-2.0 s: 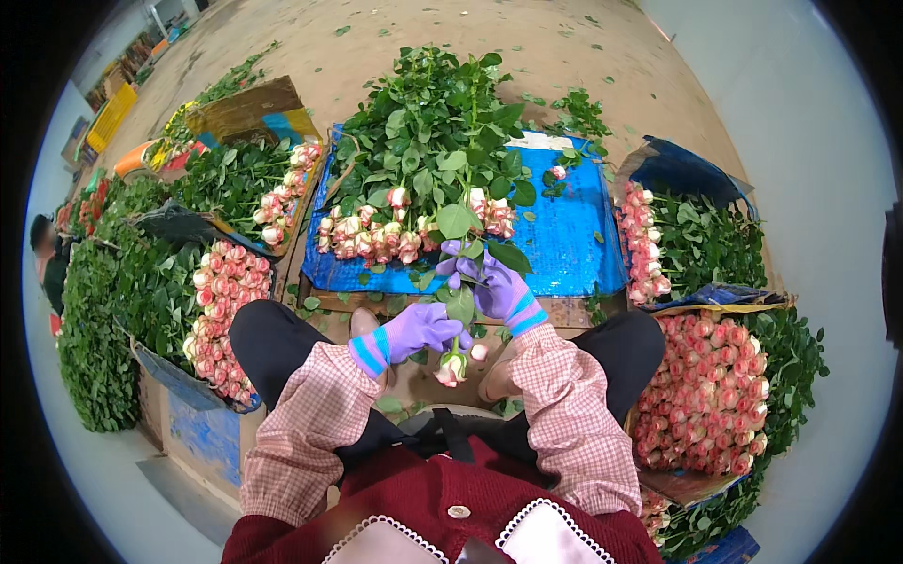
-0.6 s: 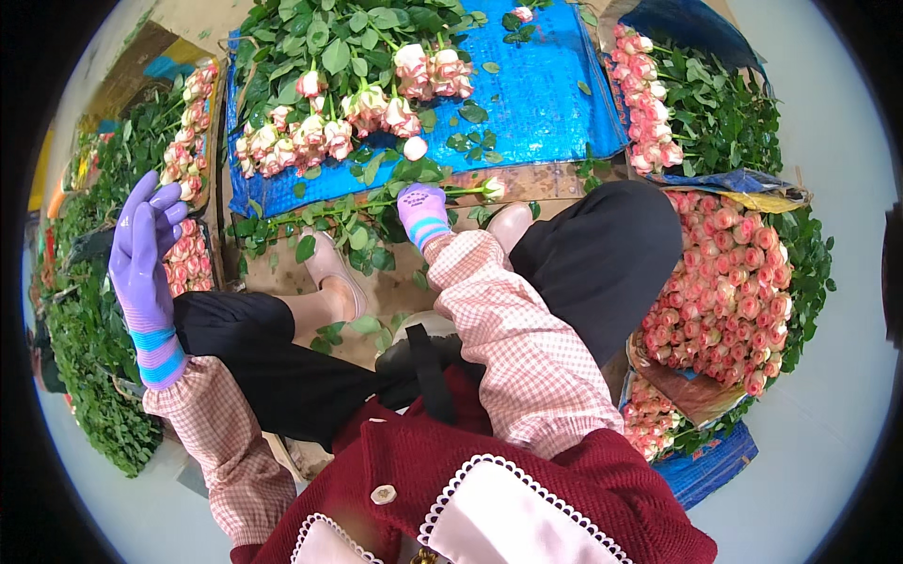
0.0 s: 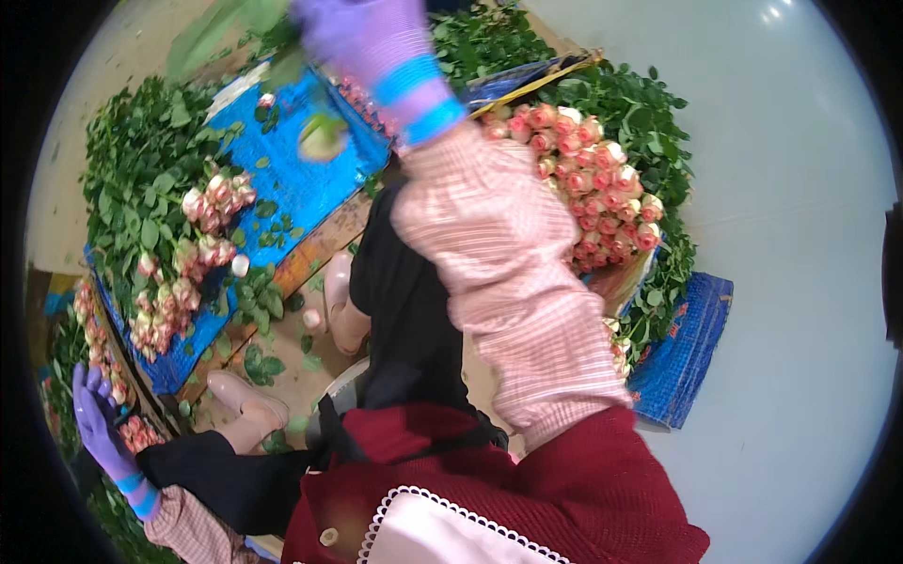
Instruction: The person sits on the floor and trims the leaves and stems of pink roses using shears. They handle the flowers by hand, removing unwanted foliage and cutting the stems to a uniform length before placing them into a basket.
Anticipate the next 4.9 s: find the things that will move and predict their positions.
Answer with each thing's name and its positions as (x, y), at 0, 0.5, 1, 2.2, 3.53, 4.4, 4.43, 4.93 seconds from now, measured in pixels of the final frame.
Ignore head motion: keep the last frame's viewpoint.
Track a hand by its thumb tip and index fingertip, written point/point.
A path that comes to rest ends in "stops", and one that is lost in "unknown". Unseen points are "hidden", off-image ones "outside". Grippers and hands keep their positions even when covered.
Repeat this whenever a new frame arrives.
pink rose with leafy stem: (275, 35) (666, 141) hidden hidden hidden hidden hidden hidden
pink rose with long leafy stem: hidden hidden hidden (164, 214) (195, 155) (256, 98) (254, 98) (240, 92)
pink rose with leafy stem: hidden hidden hidden hidden (175, 249) (176, 202) (176, 203) (156, 200)
left hand: (80, 394)/(79, 369) (78, 393)/(77, 368) (79, 390)/(80, 366) (171, 220)/(165, 228) (214, 304)/(224, 291) (190, 228)/(182, 235) (192, 229)/(181, 235) (168, 242)/(164, 238)
right hand: (308, 25)/(307, 10) (652, 156)/(663, 150) (644, 176)/(647, 162) (246, 251)/(227, 238) (194, 193)/(201, 193) (227, 107)/(225, 111) (225, 108)/(222, 112) (217, 125)/(214, 127)

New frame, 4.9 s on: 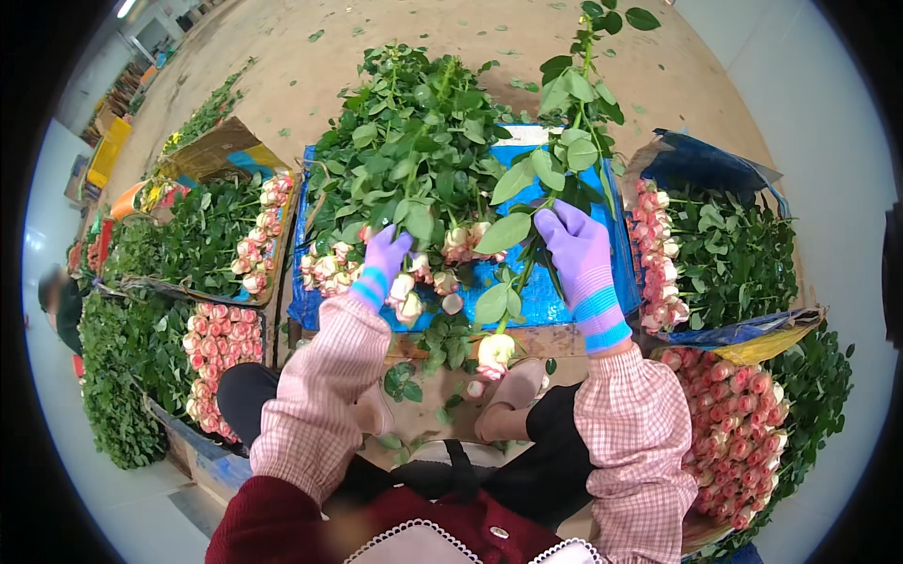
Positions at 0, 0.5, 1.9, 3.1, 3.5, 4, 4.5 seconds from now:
pink rose with long leafy stem: (562, 176) (427, 96) (384, 180) stops
pink rose with leafy stem: (419, 190) (337, 280) (425, 302) (395, 351) (396, 353) (459, 187) hidden
pink rose with leafy stem: (405, 197) (313, 284) (162, 282) (174, 298) (183, 285) (215, 291) (235, 273)
left hand: (408, 237)/(405, 227) (350, 360)/(366, 344) (193, 281)/(212, 248) (174, 278)/(184, 249) (180, 272)/(193, 243) (223, 264)/(240, 223) (245, 270)/(260, 246)
right hand: (540, 214)/(533, 207) (424, 158)/(449, 131) (447, 305)/(443, 297) (414, 357)/(414, 357) (414, 356)/(414, 357) (482, 229)/(488, 218) (860, 408)/(868, 402)

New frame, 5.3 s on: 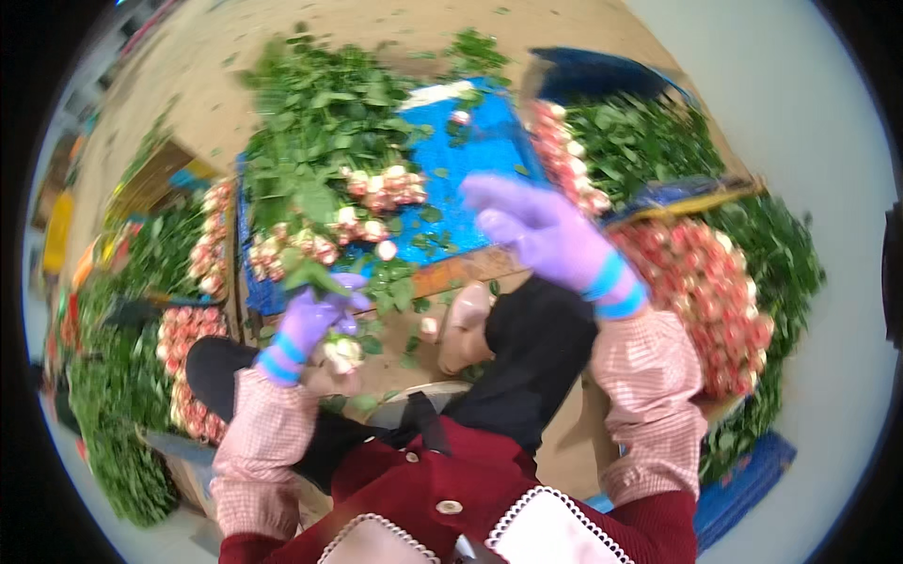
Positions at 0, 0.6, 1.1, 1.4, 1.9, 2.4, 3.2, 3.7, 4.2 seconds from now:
pink rose with long leafy stem: (305, 162) (305, 162) (305, 162) (305, 162) (305, 162) (305, 162) (305, 162) (295, 143) (301, 150)
pink rose with leafy stem: (310, 254) (353, 279) (341, 310) (350, 308) (322, 302) (601, 69) hidden hidden hidden
left hand: (341, 302)/(353, 283) (413, 347)/(407, 335) (400, 344)/(400, 342) (402, 351)/(400, 343) (402, 354)/(409, 357) (390, 360)/(394, 352) (314, 197)/(290, 185) (314, 177)/(312, 183) (372, 161)/(342, 162)
right hand: (490, 220)/(479, 186) (387, 293)/(386, 289) (382, 298)/(385, 301) (378, 304)/(377, 302) (365, 302)/(358, 296) (587, 68)/(595, 59) (459, 181)/(444, 155) (449, 174)/(433, 150) (444, 180)/(428, 158)

